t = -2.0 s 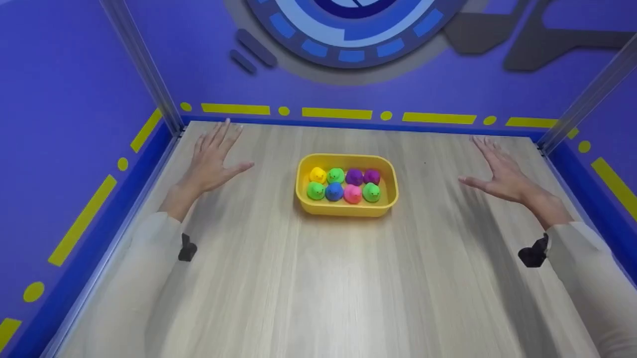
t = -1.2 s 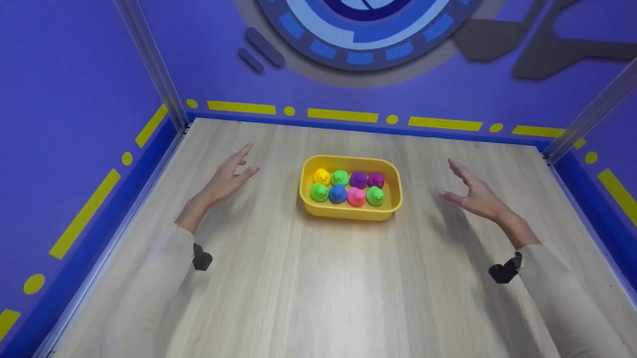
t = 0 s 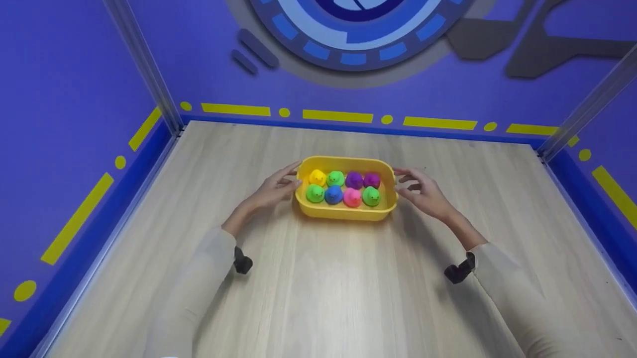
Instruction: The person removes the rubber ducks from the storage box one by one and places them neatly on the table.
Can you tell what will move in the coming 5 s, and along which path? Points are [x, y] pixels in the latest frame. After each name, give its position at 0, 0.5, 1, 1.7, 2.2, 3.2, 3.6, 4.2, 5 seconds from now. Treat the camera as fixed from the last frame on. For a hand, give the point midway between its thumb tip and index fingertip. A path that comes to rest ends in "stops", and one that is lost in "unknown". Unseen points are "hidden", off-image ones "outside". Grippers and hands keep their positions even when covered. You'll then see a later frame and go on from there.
green rubber duck: [371, 196] [371, 196] [371, 196] [370, 198] [371, 195] [384, 180] [399, 179] [410, 177] [413, 186]
right hand: [397, 183] [383, 191] [374, 198] [373, 203] [369, 198] [385, 183] [398, 180] [412, 178] [415, 190]

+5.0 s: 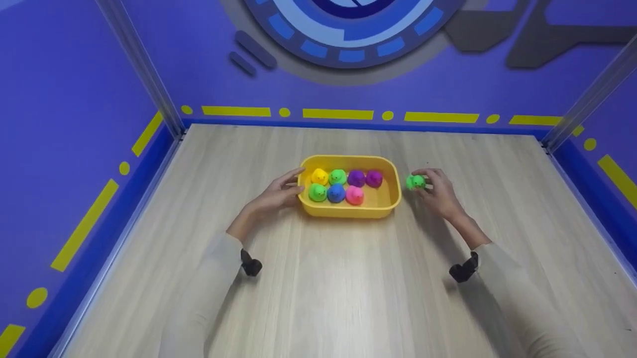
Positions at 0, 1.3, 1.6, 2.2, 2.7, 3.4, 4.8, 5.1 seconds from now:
pink rubber duck: [355, 195] [355, 195] [355, 195] [355, 195] [355, 195] [355, 195] [358, 188] [365, 182]
right hand: [417, 186] [415, 196] [417, 192] [395, 182] [372, 187] [361, 197] [359, 194] [368, 188]

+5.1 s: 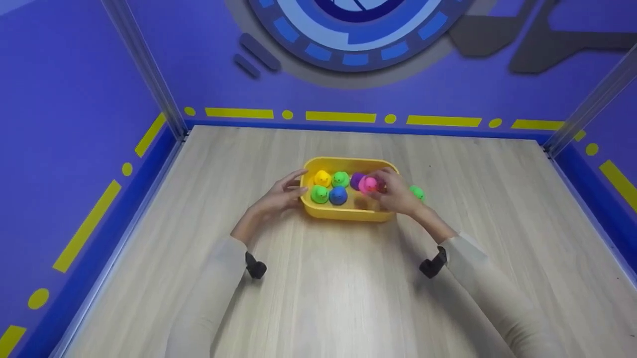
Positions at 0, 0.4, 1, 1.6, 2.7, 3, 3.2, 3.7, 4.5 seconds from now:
pink rubber duck: [368, 185] [381, 177] [402, 174] [420, 173] [442, 190] [438, 195] stops
right hand: [371, 191] [383, 183] [403, 179] [422, 177] [447, 195] [443, 198] [439, 200] [435, 200] [440, 181]

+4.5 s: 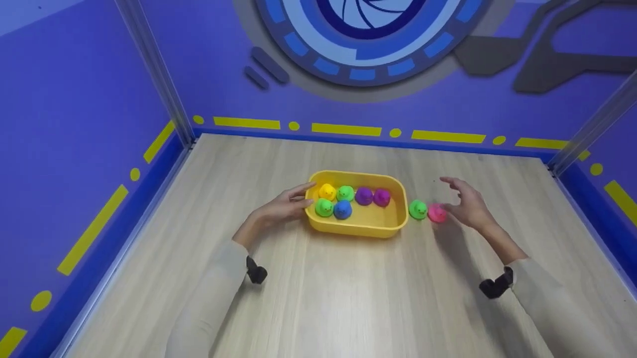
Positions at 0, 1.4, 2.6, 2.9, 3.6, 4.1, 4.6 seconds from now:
blue rubber duck: [342, 210] [342, 210] [343, 211] [347, 210] [394, 186] [419, 178] [434, 183]
right hand: [444, 196] [357, 208] [342, 217] [345, 217] [393, 191] [419, 183] [434, 186]

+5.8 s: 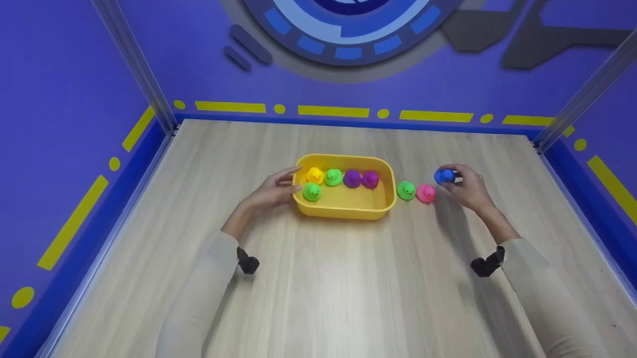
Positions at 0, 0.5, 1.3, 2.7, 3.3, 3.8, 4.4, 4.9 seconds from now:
blue rubber duck: [444, 176] [446, 179] [445, 195] stops
right hand: [446, 180] [448, 185] [448, 200] [440, 187] [416, 181] [388, 177] [354, 182] [334, 189]

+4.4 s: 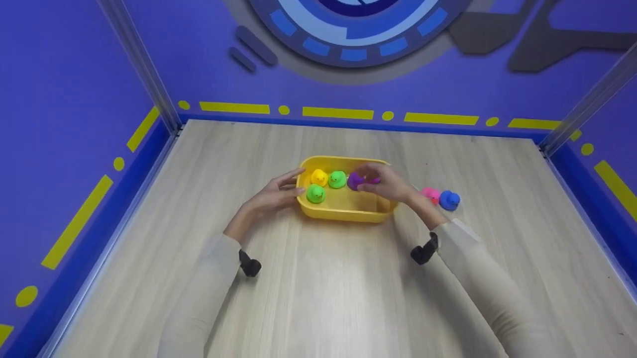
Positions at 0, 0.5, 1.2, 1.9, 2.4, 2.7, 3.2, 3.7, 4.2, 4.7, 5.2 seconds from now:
green rubber duck: [316, 194] [316, 194] [312, 197] [313, 197] [315, 197] [321, 197] [338, 191] [353, 184] [369, 177] [399, 172] [434, 169]
right hand: [358, 184] [338, 191] [320, 201] [315, 201] [318, 203] [325, 204] [338, 200] [353, 189] [369, 182] [400, 177] [433, 173]

